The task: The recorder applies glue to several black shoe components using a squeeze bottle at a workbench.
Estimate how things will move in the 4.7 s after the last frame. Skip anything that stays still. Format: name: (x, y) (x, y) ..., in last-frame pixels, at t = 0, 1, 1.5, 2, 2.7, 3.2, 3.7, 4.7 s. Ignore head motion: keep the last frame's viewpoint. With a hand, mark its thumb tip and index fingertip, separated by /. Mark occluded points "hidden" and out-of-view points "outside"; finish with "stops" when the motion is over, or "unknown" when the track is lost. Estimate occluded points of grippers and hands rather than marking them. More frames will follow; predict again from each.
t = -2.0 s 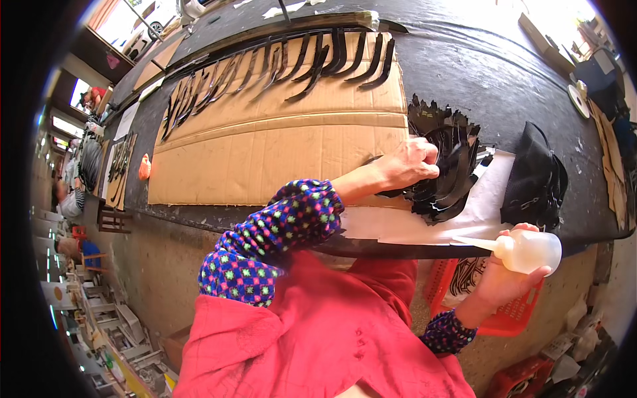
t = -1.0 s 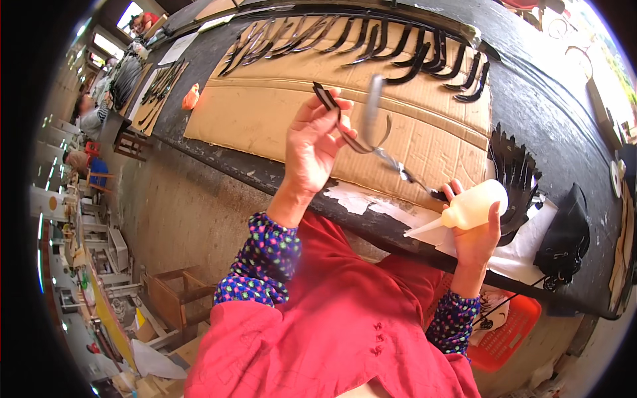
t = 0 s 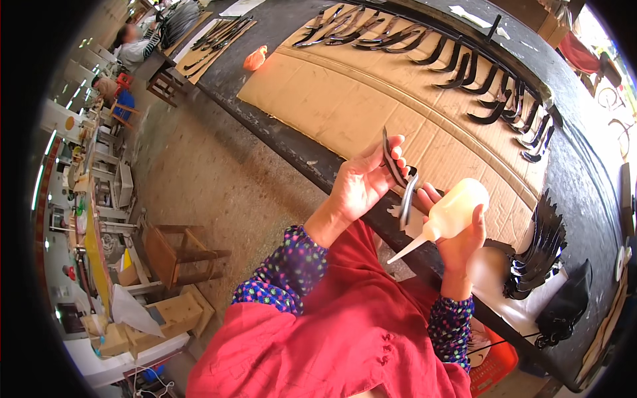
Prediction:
translucent glue squeeze bottle: (455, 211) (514, 256) (552, 288) (543, 283) (542, 281) (542, 282) (540, 278) (536, 281)
curved black shoe strip: (399, 177) (395, 179) (427, 214) (425, 225) stops
curved black shoe strip: hidden (478, 230) (493, 209) stops
curved black shoe strip: hidden (507, 211) (487, 214) stops
left hand: (377, 146)/(400, 140) (405, 164)/(424, 144) (447, 224)/(454, 209) (440, 238)/(440, 223) (446, 244)/(447, 227) (445, 249)/(448, 231) (446, 250)/(447, 234) (444, 244)/(444, 230)
right hand: (489, 206)/(448, 187) (534, 255)/(519, 234) (570, 313)/(565, 258) (556, 310)/(561, 254) (556, 306)/(558, 252) (559, 305)/(561, 254) (557, 301)/(557, 250) (555, 301)/(554, 254)

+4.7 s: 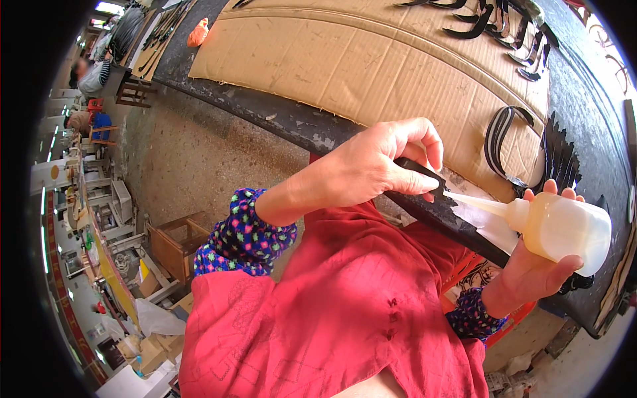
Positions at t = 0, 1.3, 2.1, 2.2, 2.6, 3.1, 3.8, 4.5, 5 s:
translucent glue squeeze bottle: (559, 230) hidden (554, 220) (556, 221) (554, 228) (557, 233) (573, 229) (573, 236) (576, 260)
curved black shoe strip: (409, 167) (413, 171) (410, 176) (409, 176) (403, 171) (316, 87) (322, 33) outside hidden
left hand: (435, 186)/(433, 167) (440, 194)/(439, 174) (437, 202)/(435, 180) (435, 200)/(433, 178) (426, 192)/(423, 173) (354, 90)/(335, 71) (332, 1)/outside outside (523, 116)/(513, 100)

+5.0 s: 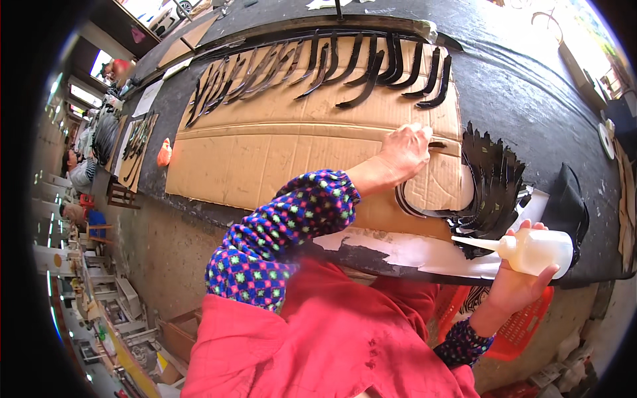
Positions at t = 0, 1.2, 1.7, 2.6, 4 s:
translucent glue squeeze bottle: (535, 252) (484, 208) (477, 243) (474, 259) (466, 252)
curved black shoe strip: (403, 189) (267, 206) (294, 268) (300, 269) (302, 268)
curved black shoe strip: (402, 202) (442, 186) (439, 195) stops
left hand: (433, 147)/(420, 138) (280, 175)/(291, 165) (316, 263)/(322, 263) (321, 272)/(325, 268) (326, 270)/(329, 272)
right hand: (557, 270)/(548, 228) (506, 217)/(495, 176) (507, 275)/(493, 195) (498, 289)/(489, 212) (491, 278)/(479, 206)

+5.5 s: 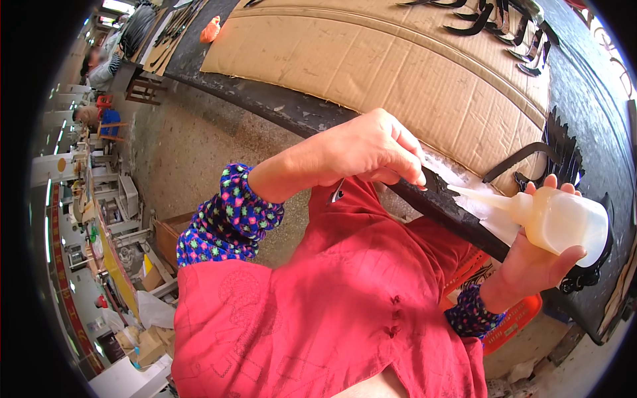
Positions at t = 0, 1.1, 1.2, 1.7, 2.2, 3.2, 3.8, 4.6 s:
translucent glue squeeze bottle: (560, 222) (554, 221) (552, 220) (573, 229) (577, 236) (578, 273) (577, 253) (566, 241)
curved black shoe strip: (383, 171) (385, 169) (386, 165) (336, 14) outside hidden hidden hidden
curved black shoe strip: (517, 157) (517, 157) (517, 157) (517, 157) (517, 157) (503, 136) (455, 108) (403, 176)
left hand: (420, 179)/(417, 183) (419, 181)/(413, 186) (422, 176)/(418, 179) outside outside (519, 103)/(522, 84) (493, 128)/(492, 111) (441, 190)/(434, 192)
right hand: (583, 253)/(574, 192) (577, 251)/(569, 192) (574, 246)/(566, 189) (590, 252)/(585, 213) (588, 258)/(588, 222) (584, 306)/(592, 258) (590, 286)/(592, 238) (583, 277)/(584, 205)

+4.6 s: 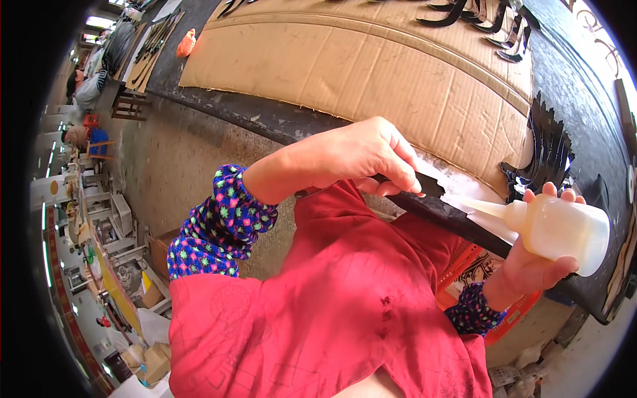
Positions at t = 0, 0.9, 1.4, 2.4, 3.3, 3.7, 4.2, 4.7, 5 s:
translucent glue squeeze bottle: (558, 231) (556, 225) (552, 219) (551, 215) stops
left hand: (419, 189)/(413, 191) (415, 193)/(415, 195) (417, 197)/(415, 199) (410, 194)/(411, 200) (418, 186)/(416, 189) (417, 182)/(413, 185) (411, 178)/(411, 187) (415, 191)/(415, 194) (412, 190)/(411, 198)
right hand: (579, 268)/(575, 191) (580, 260)/(573, 189) (575, 251)/(566, 183) (572, 247)/(563, 179) (571, 248)/(561, 182) (570, 249)/(562, 184) (566, 247)/(556, 187) (573, 243)/(561, 182) (572, 243)/(561, 183)

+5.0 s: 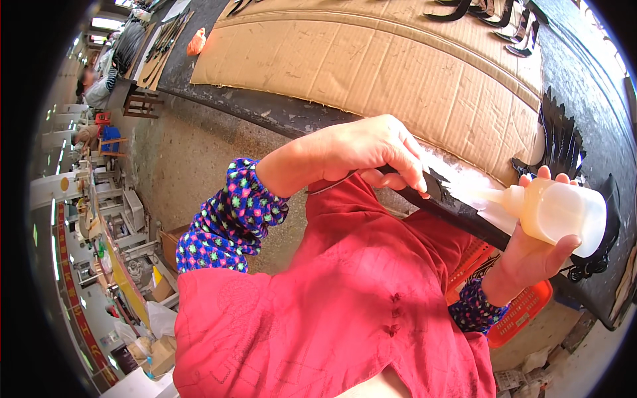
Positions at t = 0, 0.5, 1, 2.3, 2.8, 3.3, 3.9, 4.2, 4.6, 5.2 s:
translucent glue squeeze bottle: (557, 214) (557, 220) (554, 219) (587, 255) (580, 285) (575, 296) (578, 295) (580, 261) (568, 231) (568, 236)
curved black shoe strip: (384, 168) (383, 168) (372, 152) hidden hidden hidden hidden hidden hidden hidden
curved black shoe strip: hidden hidden hidden hidden hidden (554, 167) (551, 185) (451, 185) (412, 182) (413, 183)
left hand: (420, 184)/(420, 192) (422, 186)/(421, 189) (411, 151)/(413, 161) (520, 49)/(501, 42) (550, 146)/(538, 135) (572, 161)/(561, 132) (580, 168)/(578, 162) (496, 184)/(492, 183) (451, 185)/(448, 183) (453, 187)/(450, 185)
right hand: (582, 242)/(572, 179) (579, 250)/(572, 187) (573, 246)/(567, 189) (594, 284)/(599, 245) (584, 313)/(593, 273) (579, 323)/(589, 282) (580, 325)/(593, 279) (586, 295)/(594, 243) (582, 265)/(581, 199) (583, 267)/(582, 205)

